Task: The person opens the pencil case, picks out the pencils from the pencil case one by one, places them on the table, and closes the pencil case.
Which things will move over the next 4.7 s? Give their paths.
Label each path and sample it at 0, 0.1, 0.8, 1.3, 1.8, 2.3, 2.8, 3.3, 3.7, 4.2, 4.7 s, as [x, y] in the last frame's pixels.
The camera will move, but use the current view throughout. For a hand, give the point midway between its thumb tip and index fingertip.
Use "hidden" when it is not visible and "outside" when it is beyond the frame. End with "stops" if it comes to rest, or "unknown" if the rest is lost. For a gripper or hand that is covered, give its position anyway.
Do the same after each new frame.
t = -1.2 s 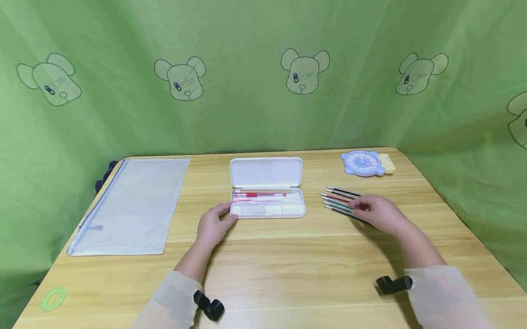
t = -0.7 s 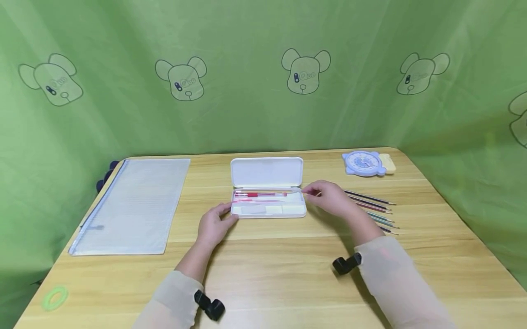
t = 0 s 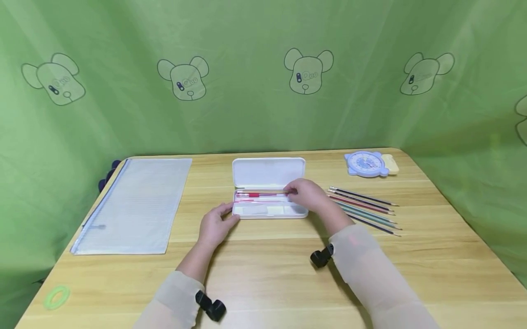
yellow wooden pencil: [267, 191] [267, 191] [268, 193] [269, 195] [274, 190] [308, 193] [347, 210] [363, 224] [364, 227] stops
right hand: [299, 193] [298, 194] [298, 193] [297, 194] [307, 192] [341, 199] [379, 220] [395, 232] [397, 235] [385, 222] [345, 197]

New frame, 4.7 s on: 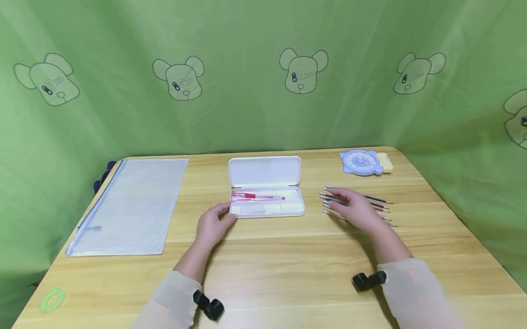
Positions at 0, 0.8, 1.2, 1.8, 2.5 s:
right hand: [340, 195] [311, 163] [313, 168] [313, 191] [313, 200]

